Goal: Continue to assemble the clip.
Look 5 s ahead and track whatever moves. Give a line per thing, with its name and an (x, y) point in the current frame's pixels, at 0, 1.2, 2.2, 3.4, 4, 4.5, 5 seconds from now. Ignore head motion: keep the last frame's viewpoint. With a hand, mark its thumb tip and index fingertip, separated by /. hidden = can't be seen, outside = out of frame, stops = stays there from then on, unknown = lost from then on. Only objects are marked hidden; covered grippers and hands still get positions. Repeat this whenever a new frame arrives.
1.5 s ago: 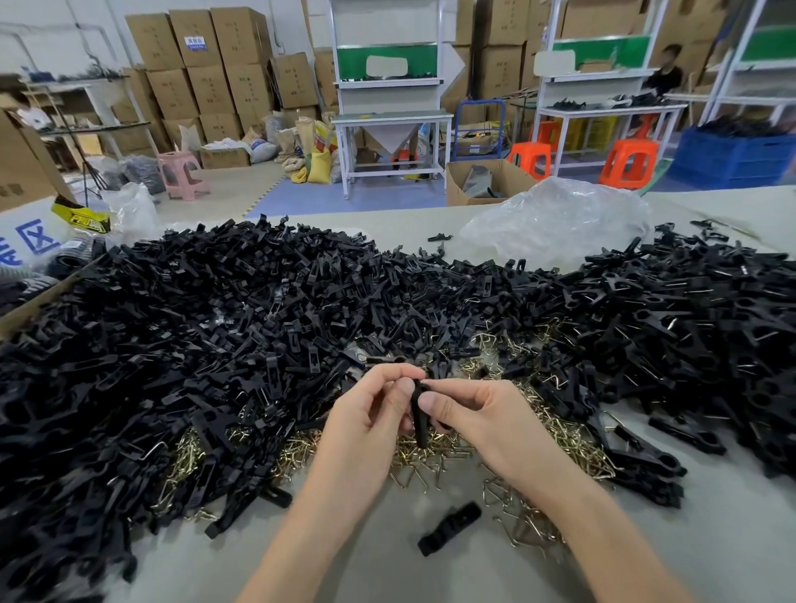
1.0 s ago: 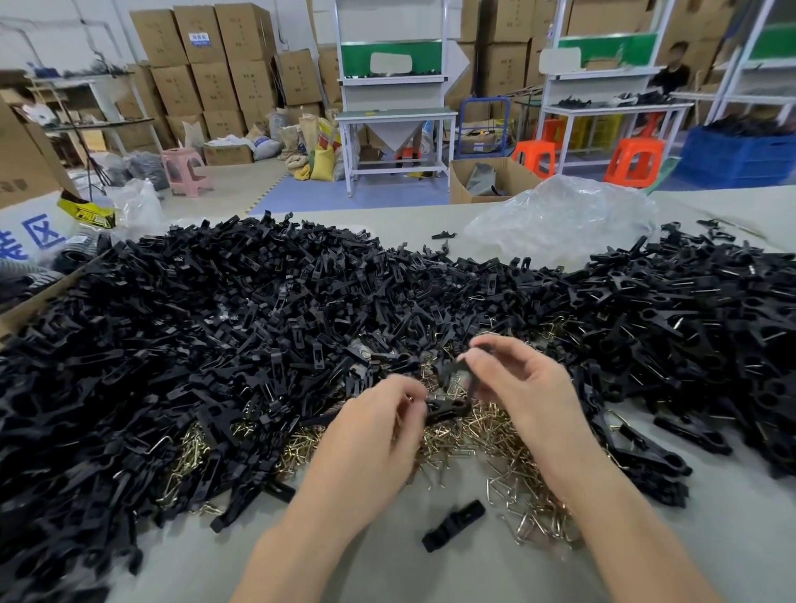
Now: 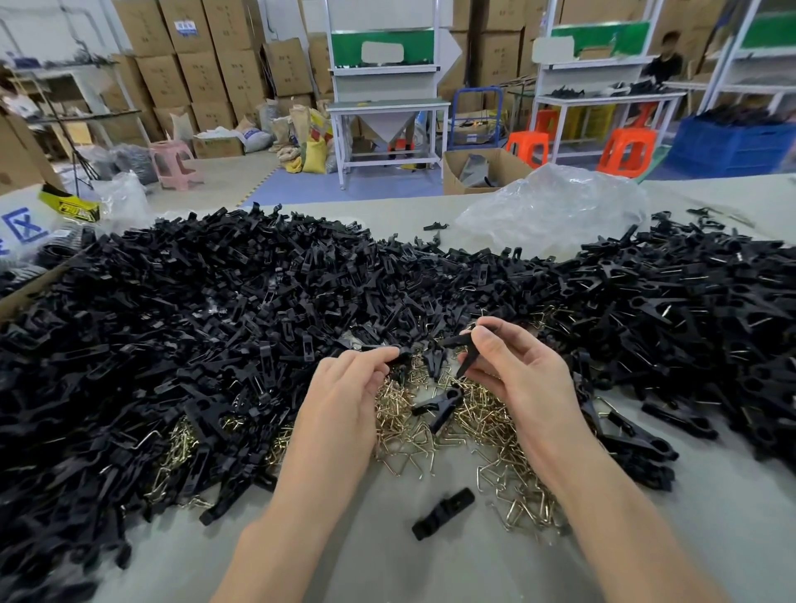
black plastic clip: (464, 347) (427, 367) (417, 372) (403, 410) (399, 407) (368, 385) (367, 386)
left hand: (374, 377)/(397, 351) (409, 373)/(394, 341) (411, 372)/(402, 349) (451, 405)/(445, 379) (436, 396)/(443, 384) (400, 364)/(404, 373) (406, 375)/(396, 355)
right hand: (475, 332)/(474, 319) (442, 347)/(432, 339) (432, 358)/(423, 348) (403, 387)/(379, 405) (404, 394)/(382, 394) (422, 376)/(403, 375) (394, 423)/(386, 422)

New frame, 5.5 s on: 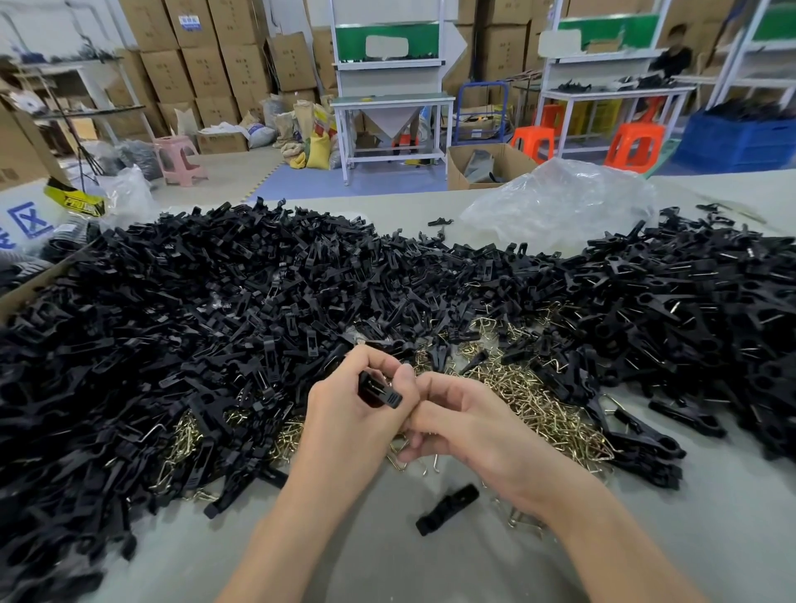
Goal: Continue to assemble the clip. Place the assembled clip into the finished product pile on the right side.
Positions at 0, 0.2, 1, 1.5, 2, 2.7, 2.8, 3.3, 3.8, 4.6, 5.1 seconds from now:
black plastic clip: hidden hidden hidden hidden hidden (354, 349) (353, 350) (334, 335) (367, 340) (423, 356) (423, 360)
left hand: (411, 373)/(403, 379) (411, 370)/(408, 379) (434, 391)/(378, 306) (294, 371)/(263, 342) (309, 368)/(299, 351) (365, 345)/(369, 317) (362, 344)/(365, 314) (342, 341)/(338, 303) (381, 349)/(383, 319) (406, 358)/(415, 347) (401, 359)/(423, 351)
right hand: (400, 421)/(389, 421) (404, 421)/(390, 421) (406, 398)/(400, 394) (568, 253)/(549, 261) (486, 334)/(469, 320) (378, 410)/(350, 399) (374, 407)/(350, 404) (392, 383)/(409, 393) (416, 364)/(403, 342) (432, 352)/(412, 337) (427, 361)/(417, 324)

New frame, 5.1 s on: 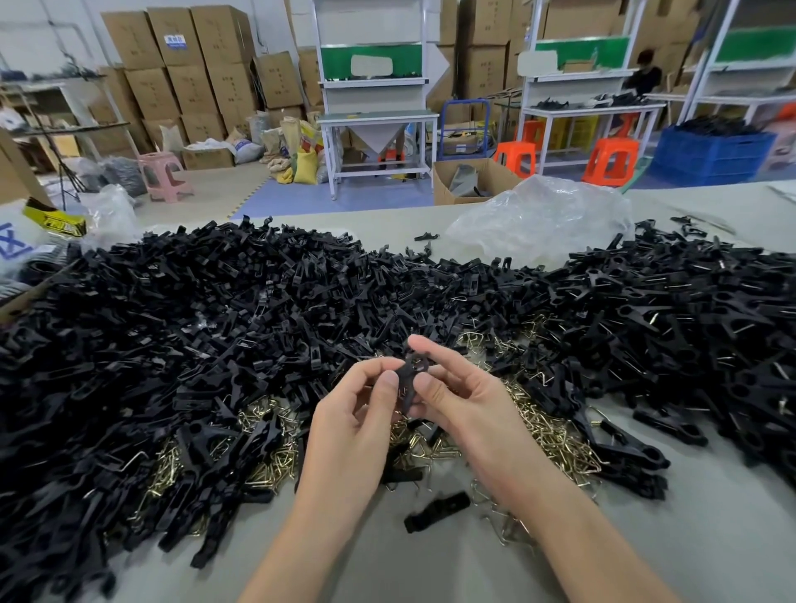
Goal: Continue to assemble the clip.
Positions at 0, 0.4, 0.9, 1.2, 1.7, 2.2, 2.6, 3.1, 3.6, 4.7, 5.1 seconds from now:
black plastic clip: (410, 378) (461, 349) (462, 348) (448, 355) (446, 356) (446, 356) (442, 358) (443, 357) (421, 365) (404, 374) (394, 413)
brass wire spring: hidden hidden hidden hidden hidden hidden hidden hidden (375, 373) (392, 387) hidden
left hand: (389, 377)/(411, 368) (414, 413)/(413, 391) (377, 387)/(389, 362) (367, 400)/(386, 378) (364, 372)/(373, 385) (369, 390)/(393, 378) (360, 407)/(391, 387) (363, 384)/(375, 349) (365, 368)/(358, 347) (384, 373)/(379, 352) (414, 371)/(427, 366)
right hand: (414, 379)/(404, 341) (470, 348)/(464, 326) (471, 340)/(472, 323) (459, 347)/(457, 327) (457, 348)/(457, 329) (457, 350)/(454, 330) (450, 352)/(451, 334) (451, 351)/(451, 332) (427, 369)/(428, 346) (419, 381)/(416, 354) (401, 395)/(382, 376)

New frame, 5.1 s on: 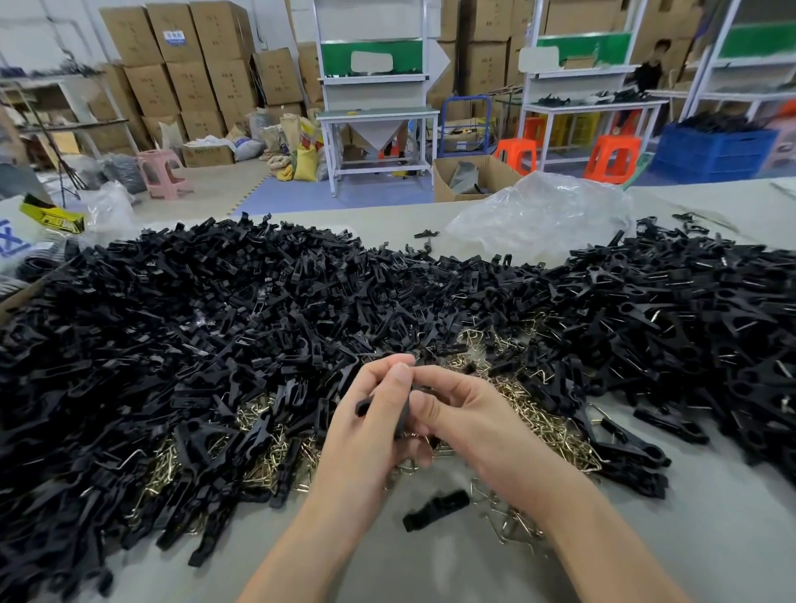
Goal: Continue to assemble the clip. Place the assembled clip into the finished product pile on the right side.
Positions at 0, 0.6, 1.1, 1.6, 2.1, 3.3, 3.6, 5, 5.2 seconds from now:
black plastic clip: (392, 412) (368, 399) (372, 403) (368, 397) (453, 325) hidden hidden hidden hidden
black plastic clip half: hidden hidden hidden hidden hidden hidden (319, 380) (399, 377) (396, 368)
left hand: (412, 369)/(426, 364) (382, 368)/(399, 390) (371, 373)/(396, 390) (373, 360)/(392, 372) (384, 374)/(395, 351) (345, 388)/(351, 368) (332, 367)/(337, 354) (406, 379)/(418, 351) (399, 375)/(420, 357)
right hand: (399, 393)/(380, 374) (385, 401)/(373, 372) (381, 421)/(367, 357) (369, 410)/(371, 351) (461, 329)/(460, 313) (410, 401)/(396, 390) (415, 393)/(399, 371) (411, 395)/(421, 335) (419, 386)/(430, 329)

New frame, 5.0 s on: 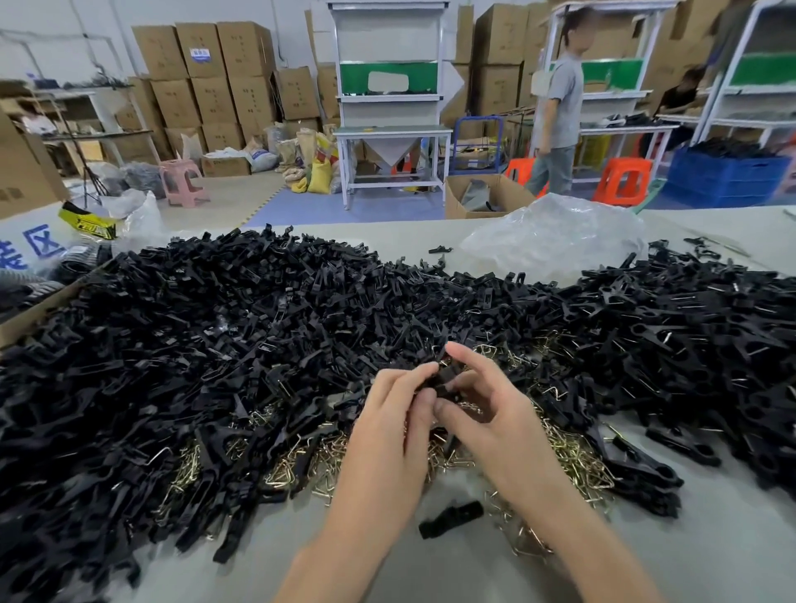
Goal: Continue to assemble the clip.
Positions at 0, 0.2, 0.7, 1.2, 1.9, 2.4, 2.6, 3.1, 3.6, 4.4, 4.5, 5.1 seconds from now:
black plastic clip: (444, 377) (445, 373) (449, 382) (449, 379) (420, 387) (427, 385) (426, 385) (430, 385) (432, 385) (488, 364) (487, 365) (469, 367)
black plastic clip half: (420, 388) (418, 379) (394, 382) (403, 387) hidden hidden hidden hidden hidden hidden hidden hidden
left hand: (427, 390)/(439, 364) (421, 386)/(440, 369) (381, 375)/(402, 359) (404, 386)/(416, 380) (408, 384)/(419, 363) (402, 390)/(423, 382) (404, 386)/(414, 383) (409, 390)/(426, 384) (416, 393)/(434, 388) (434, 442)/(425, 427) (419, 435)/(414, 433) (387, 377)/(394, 391)
right hand: (430, 406)/(441, 349) (439, 397)/(449, 343) (443, 390)/(461, 340) (449, 394)/(450, 344) (430, 408)/(424, 368) (434, 404)/(429, 368) (431, 404)/(427, 369) (435, 401)/(434, 365) (431, 401)/(432, 361) (490, 368)/(493, 349) (490, 368)/(493, 349) (475, 370)/(477, 352)

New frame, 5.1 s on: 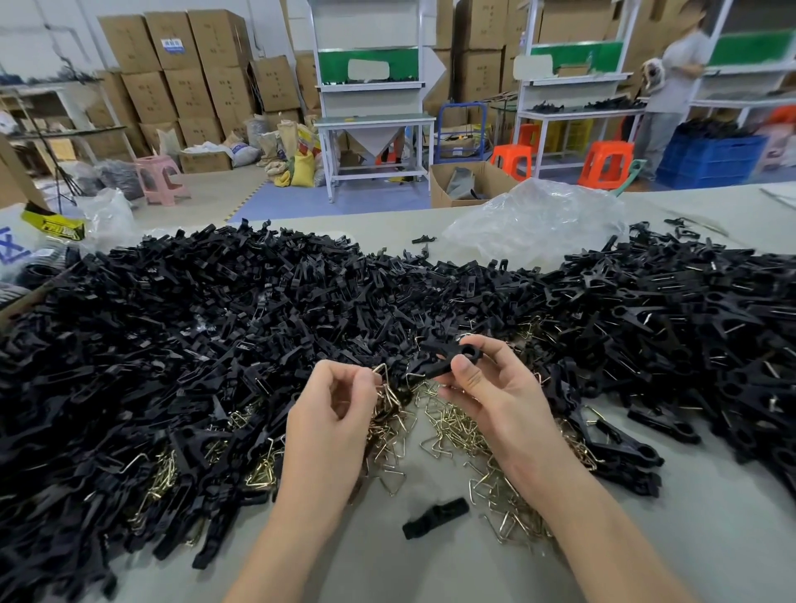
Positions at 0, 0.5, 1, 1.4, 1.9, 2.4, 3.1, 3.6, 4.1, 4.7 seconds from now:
black plastic clip: (449, 357) (435, 363) (439, 360) (434, 366) (441, 361) (430, 366) (410, 382) (411, 385) (396, 410) (385, 412)
brass wire spring: (381, 377) (408, 392) (412, 382) (418, 392) (428, 395) (404, 376) (390, 375) (395, 382) hidden hidden
left hand: (366, 371)/(374, 384) (405, 397)/(413, 378) (407, 389)/(416, 367) (421, 404)/(425, 371) (427, 405)/(428, 372) (390, 384)/(399, 367) (379, 375)/(389, 375) (387, 379)/(400, 384) (415, 373)/(446, 401) (407, 383)/(422, 410)
right hand: (455, 360)/(457, 341) (446, 367)/(437, 348) (450, 364)/(443, 347) (444, 368)/(435, 352) (453, 360)/(439, 347) (432, 378)/(438, 355) (402, 401)/(427, 379) (402, 404)/(422, 381) (407, 408)/(385, 382) (395, 413)/(403, 340)

